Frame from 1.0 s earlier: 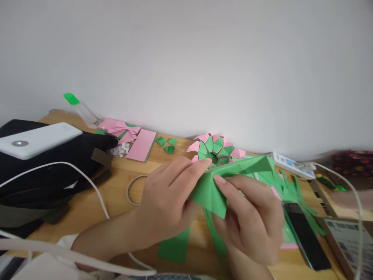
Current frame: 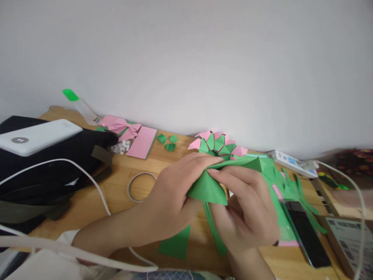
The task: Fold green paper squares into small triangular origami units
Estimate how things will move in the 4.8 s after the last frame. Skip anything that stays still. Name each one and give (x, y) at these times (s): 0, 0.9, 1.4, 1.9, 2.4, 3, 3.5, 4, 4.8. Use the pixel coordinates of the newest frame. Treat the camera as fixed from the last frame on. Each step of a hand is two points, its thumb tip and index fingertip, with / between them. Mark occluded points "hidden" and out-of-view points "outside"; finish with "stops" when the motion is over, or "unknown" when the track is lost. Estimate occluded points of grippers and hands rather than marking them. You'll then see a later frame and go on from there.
folded green origami paper: (214, 179) (217, 172) (217, 174) (216, 178) (217, 189) (212, 187) (211, 188) (212, 194) (208, 209)
left hand: (200, 180)/(232, 166) (213, 171)/(238, 158) (211, 169)/(236, 160) (208, 162)/(213, 181) (214, 173)/(218, 174) (209, 166)/(209, 173) (210, 167)/(208, 176) (206, 163)/(195, 183) (210, 171)/(200, 181)
right hand: (217, 183)/(211, 175) (221, 179)/(224, 163) (224, 177)/(231, 165) (223, 176)/(226, 163) (218, 178)/(219, 174) (218, 177)/(213, 173) (216, 174)/(213, 177) (215, 172)/(214, 177) (207, 175)/(221, 196)

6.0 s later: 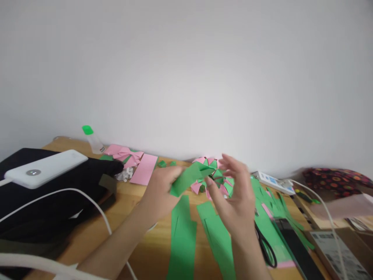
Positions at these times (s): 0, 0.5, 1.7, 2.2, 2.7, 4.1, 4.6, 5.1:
folded green origami paper: (189, 177) (202, 206) (207, 208) (207, 210) (205, 202) (207, 197) (206, 196) (204, 196)
left hand: (195, 178)/(195, 183) (190, 188)/(203, 182) (199, 188)/(205, 179) (197, 187)/(204, 180) (196, 187)/(203, 177) (209, 189)/(222, 184) (206, 185)/(210, 197) (205, 185)/(205, 195)
right hand: (209, 178)/(217, 157) (222, 208)/(205, 197) (213, 207)/(207, 199) (212, 213)/(205, 193) (206, 203)/(201, 189) (216, 198)/(218, 183) (218, 192)/(214, 187) (215, 191)/(212, 199)

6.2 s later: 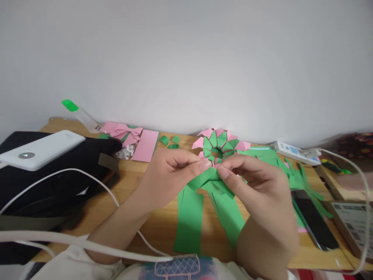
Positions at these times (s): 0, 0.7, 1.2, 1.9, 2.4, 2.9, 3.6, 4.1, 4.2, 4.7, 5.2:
folded green origami paper: (209, 179) (209, 176) (208, 161) (210, 163) (218, 176) (218, 176) (206, 193) (200, 226) (200, 226) (195, 203) (198, 234)
thin white tape roll: (153, 199) (153, 199) (153, 199) (153, 199) (153, 199) (153, 199) (153, 199) (153, 199) (153, 199) (151, 205) outside
left hand: (210, 162)/(207, 178) (210, 161)/(210, 171) (209, 163)/(207, 162) (201, 164)/(205, 156) (202, 176)/(210, 174) (199, 172)/(210, 172) (211, 196)/(208, 182) (203, 229)/(192, 225) (204, 234)/(190, 228) (164, 202)/(162, 202) (187, 272)/(191, 263)
right hand: (219, 168)/(219, 174) (218, 171)/(217, 179) (226, 161)/(226, 174) (243, 171)/(248, 174) (248, 170)/(243, 172) (247, 172)/(248, 163) (211, 195)/(212, 203) (198, 219)/(202, 223) (194, 218)/(200, 221) (195, 195)/(196, 185) (206, 250)/(199, 233)

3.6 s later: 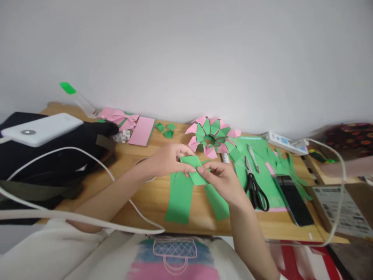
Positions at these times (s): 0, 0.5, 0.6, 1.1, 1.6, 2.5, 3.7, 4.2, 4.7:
folded green origami paper: (194, 169) (188, 198) (188, 199) (186, 184) (187, 187) stops
thin white tape roll: (145, 168) (145, 168) (145, 168) (144, 177) (176, 229) (178, 235) (183, 192) (185, 202) (185, 207)
black-handled scissors: (254, 185) (254, 185) (254, 185) (254, 185) (254, 185) (254, 185) hidden (254, 225) (254, 219)
left hand: (197, 170)/(195, 160) (189, 198)/(181, 199) (190, 202)/(179, 201) (156, 181)/(155, 181) (170, 224)/(174, 219) (180, 224)/(182, 201) (188, 189)/(189, 167) (193, 195)/(203, 173) (194, 201)/(210, 181)
right hand: (196, 168)/(199, 177) (186, 192)/(191, 198) (183, 192)/(189, 197) (186, 175)/(188, 168) (188, 209)/(183, 195) (229, 189)/(233, 179) unknown

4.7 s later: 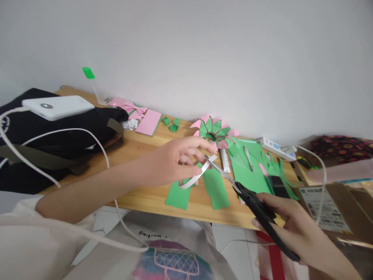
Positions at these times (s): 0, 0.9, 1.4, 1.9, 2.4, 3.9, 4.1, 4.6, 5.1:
folded green origami paper: (188, 182) (188, 182) (188, 182) (188, 182) (188, 182) (186, 175) stops
thin white tape roll: (194, 175) (154, 158) (141, 153) stops
black-handled scissors: (249, 199) (263, 180) (248, 184) stops
small piece of white tape: (213, 158) (189, 162) (179, 163) (194, 173) (192, 189) (194, 178) (196, 171) stops
right hand: (249, 215)/(254, 217) (260, 190)/(263, 196) (226, 182)/(227, 182) (199, 176)/(197, 175) (196, 188)/(196, 190) (195, 182)/(198, 168) (195, 184)/(196, 168) stops

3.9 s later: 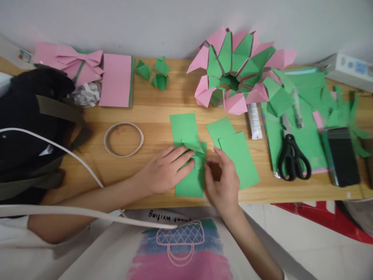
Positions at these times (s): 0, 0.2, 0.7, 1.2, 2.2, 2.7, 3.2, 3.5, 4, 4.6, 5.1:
small piece of white tape: (207, 162) (209, 151) (208, 152) (207, 151) (200, 157) (201, 159) (200, 161) (205, 155) (202, 158) (199, 157) (198, 157)
right hand: (209, 165)/(212, 148) (210, 167)/(209, 151) (209, 169)/(209, 152) (209, 167)/(206, 151) (208, 166)/(211, 150) (209, 168)/(213, 151) (207, 170)/(213, 151) (209, 166)/(207, 158) (205, 165)/(205, 162) (202, 165)/(201, 160) (201, 165)/(200, 160)

